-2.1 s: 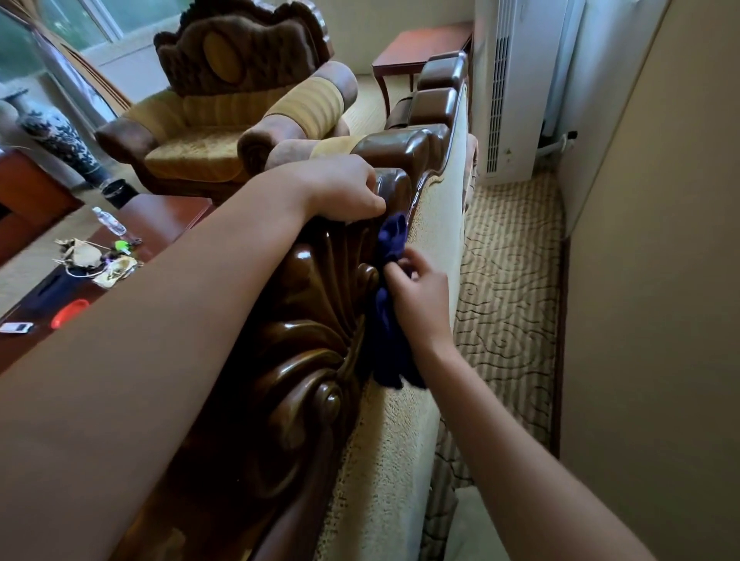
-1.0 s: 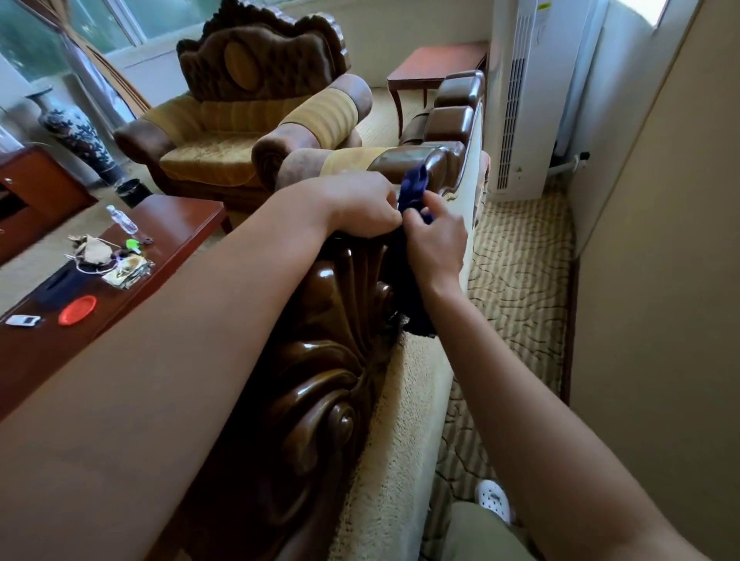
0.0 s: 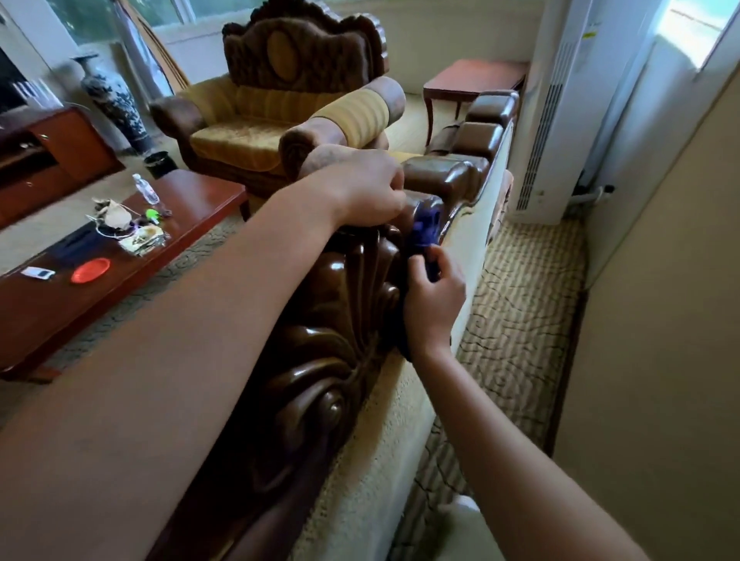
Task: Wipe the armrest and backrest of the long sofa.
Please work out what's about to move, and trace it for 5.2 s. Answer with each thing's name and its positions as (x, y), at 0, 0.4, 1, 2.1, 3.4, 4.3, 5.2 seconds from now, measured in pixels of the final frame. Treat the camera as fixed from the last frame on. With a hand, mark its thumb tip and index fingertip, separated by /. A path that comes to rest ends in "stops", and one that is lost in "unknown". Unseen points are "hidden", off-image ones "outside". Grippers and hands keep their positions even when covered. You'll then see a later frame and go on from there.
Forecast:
dark blue cleaning cloth: (416, 260) (376, 372) (377, 378) (407, 341) (288, 457) (306, 507) outside
left hand: (402, 193)/(402, 205) (403, 201)/(396, 213) (397, 171)/(382, 165) (396, 195)/(378, 196) (219, 286)/(207, 251) (193, 351)/(190, 297) (80, 470)/(140, 456)
right hand: (413, 257)/(410, 254) (371, 369)/(372, 365) (374, 371)/(377, 367) (420, 297)/(426, 294) (303, 399)/(302, 407) (341, 456)/(324, 508) (263, 525)/(266, 515)

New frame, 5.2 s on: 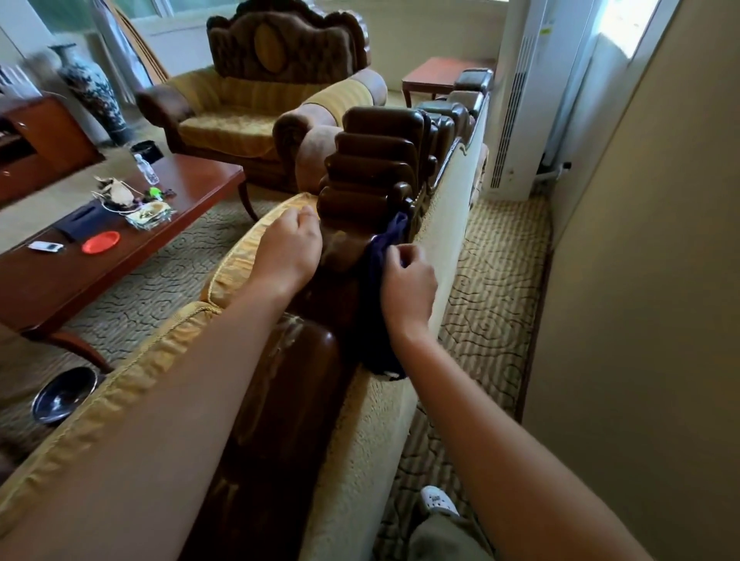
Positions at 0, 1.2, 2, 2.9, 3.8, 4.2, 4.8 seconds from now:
dark blue cleaning cloth: (378, 295) (319, 244) (304, 266) (281, 268) (214, 241) (291, 229) (283, 249)
left hand: (306, 200)/(315, 220) (310, 242)/(315, 227) (288, 229)/(314, 218) (283, 277)/(296, 266) (266, 256)/(250, 231) (296, 241)/(305, 230) (287, 234)/(308, 238)
right hand: (389, 247)/(385, 253) (339, 244)/(340, 212) (322, 240)/(308, 210) (284, 263)/(276, 248) (231, 216)/(203, 204) (316, 182)/(310, 162) (314, 188)/(311, 173)

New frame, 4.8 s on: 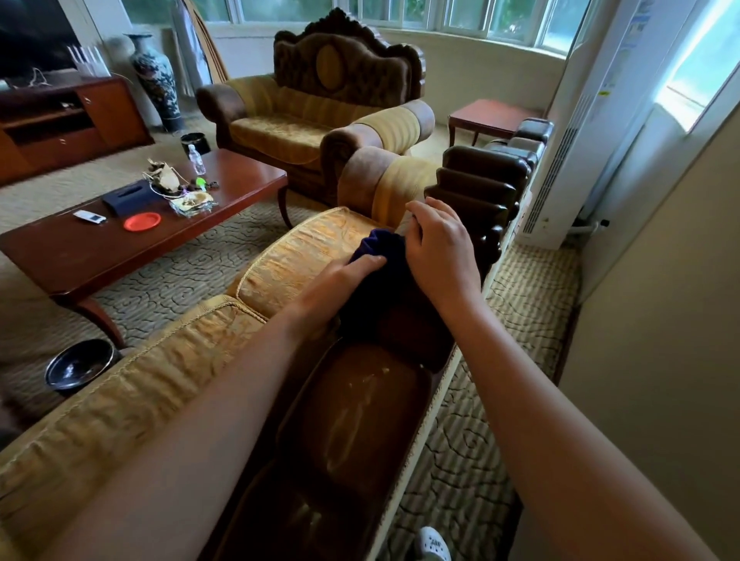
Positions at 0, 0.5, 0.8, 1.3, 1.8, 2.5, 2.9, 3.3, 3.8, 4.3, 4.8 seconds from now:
dark blue cleaning cloth: (376, 272) (374, 268) (357, 305) (331, 309) (312, 351) (303, 357) (297, 390) (409, 375) (360, 381) (333, 428) (375, 390)
left hand: (386, 258)/(399, 265) (385, 254)/(399, 268) (361, 311)/(369, 309) (337, 303)/(360, 310) (316, 333)/(323, 341) (307, 350)/(310, 363) (304, 392)/(324, 381) (439, 428)/(451, 376) (371, 409)/(377, 347) (361, 488)/(395, 395) (379, 413)/(395, 352)
right hand: (417, 218)/(412, 202) (421, 222)/(409, 215) (415, 233)/(401, 215) (353, 266)/(339, 254) (373, 250)/(356, 237) (375, 253)/(354, 250) (369, 254)/(347, 249) (484, 293)/(457, 274) (450, 356)/(423, 333) (373, 355)/(365, 323) (340, 430)/(372, 359)

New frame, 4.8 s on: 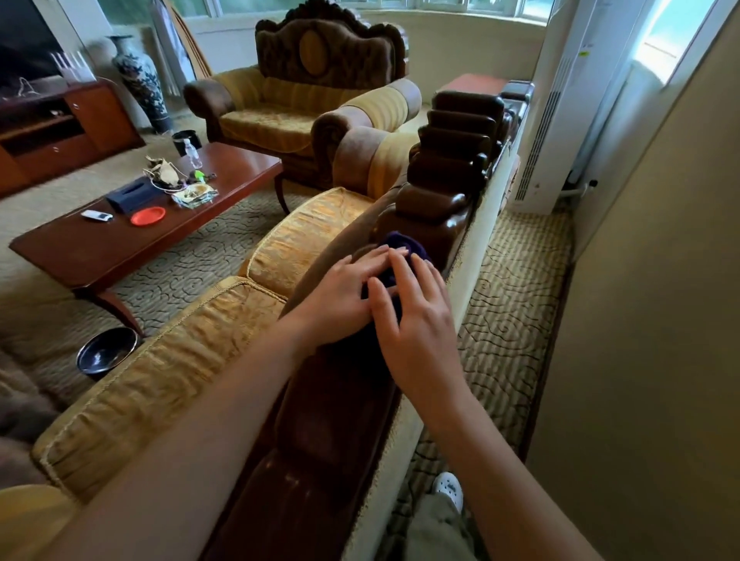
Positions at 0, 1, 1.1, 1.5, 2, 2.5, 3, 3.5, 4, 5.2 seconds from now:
dark blue cleaning cloth: (393, 268) (433, 318) (425, 310) (452, 261) (451, 252) (425, 327) (331, 357) (290, 398) (312, 343) (243, 417)
left hand: (398, 287)/(406, 248) (380, 262)/(402, 246) (378, 260)/(400, 243) (380, 263)/(400, 244) (380, 263)/(396, 244) (360, 256)/(377, 233) (263, 348)/(287, 353) (187, 365)/(213, 364) (189, 377)/(213, 380) (186, 368)/(209, 370)
right hand: (372, 283)/(389, 246) (465, 287)/(436, 279) (438, 277)/(431, 267) (469, 248)/(460, 240) (469, 250)/(457, 240) (429, 331)/(423, 308) (308, 371)/(316, 339) (220, 443)/(241, 414) (237, 390)/(259, 369) (204, 443)/(243, 432)

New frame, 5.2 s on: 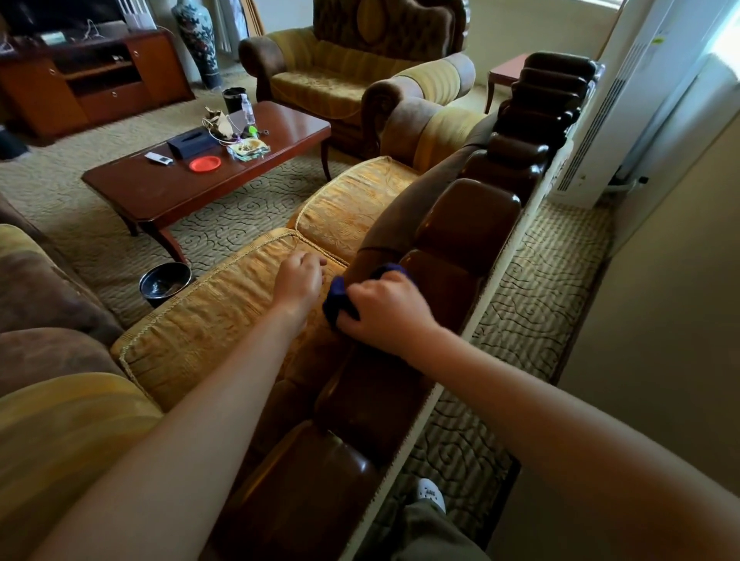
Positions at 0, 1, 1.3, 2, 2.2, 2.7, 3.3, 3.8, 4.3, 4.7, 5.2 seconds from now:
dark blue cleaning cloth: (358, 295) (447, 265) (513, 255) (509, 257) (494, 281) (361, 356) (302, 401) (264, 456) (295, 406) (220, 492) (345, 338)
left hand: (312, 255)/(327, 261) (413, 255)/(404, 247) (420, 276)/(406, 250) (420, 274)/(406, 248) (420, 276)/(405, 252) (328, 265)/(326, 248) (252, 372)/(273, 369) (188, 406)/(214, 399) (168, 418)/(195, 408) (248, 385)/(268, 384) (304, 350)/(320, 339)
right hand: (332, 307)/(354, 309) (456, 273)/(463, 244) (511, 263)/(513, 253) (509, 264)/(507, 255) (487, 290)/(484, 283) (350, 357)/(348, 332) (262, 406)/(279, 389) (193, 473)/(228, 449) (263, 401)/(297, 389) (205, 525)/(212, 500) (358, 344)/(360, 325)

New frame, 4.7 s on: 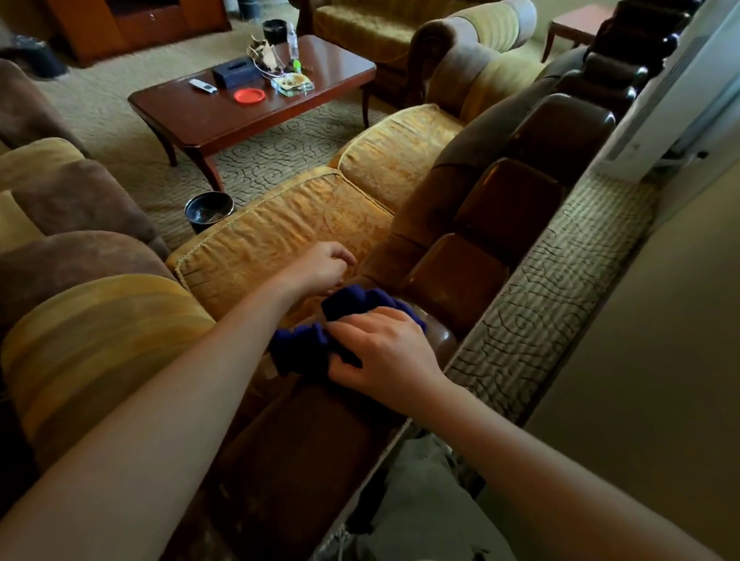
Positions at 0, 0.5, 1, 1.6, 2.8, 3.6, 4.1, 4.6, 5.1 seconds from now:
dark blue cleaning cloth: (335, 327) (431, 230) (393, 298) (389, 293) (450, 326) (324, 326) (278, 389) (212, 416) (230, 464)
left hand: (342, 261)/(358, 264) (395, 235)/(406, 231) (432, 234)/(441, 237) (424, 231)/(429, 233) (445, 266)/(428, 245) (274, 318)/(292, 324) (182, 381)/(207, 379) (145, 427)/(180, 415) (237, 394)/(254, 403)
right hand: (327, 346)/(325, 336) (443, 235)/(444, 221) (408, 294)/(406, 279) (400, 290)/(397, 274) (446, 337)/(445, 341) (265, 378)/(268, 359) (233, 393)/(270, 390) (194, 404)/(231, 392) (189, 495)/(221, 468)

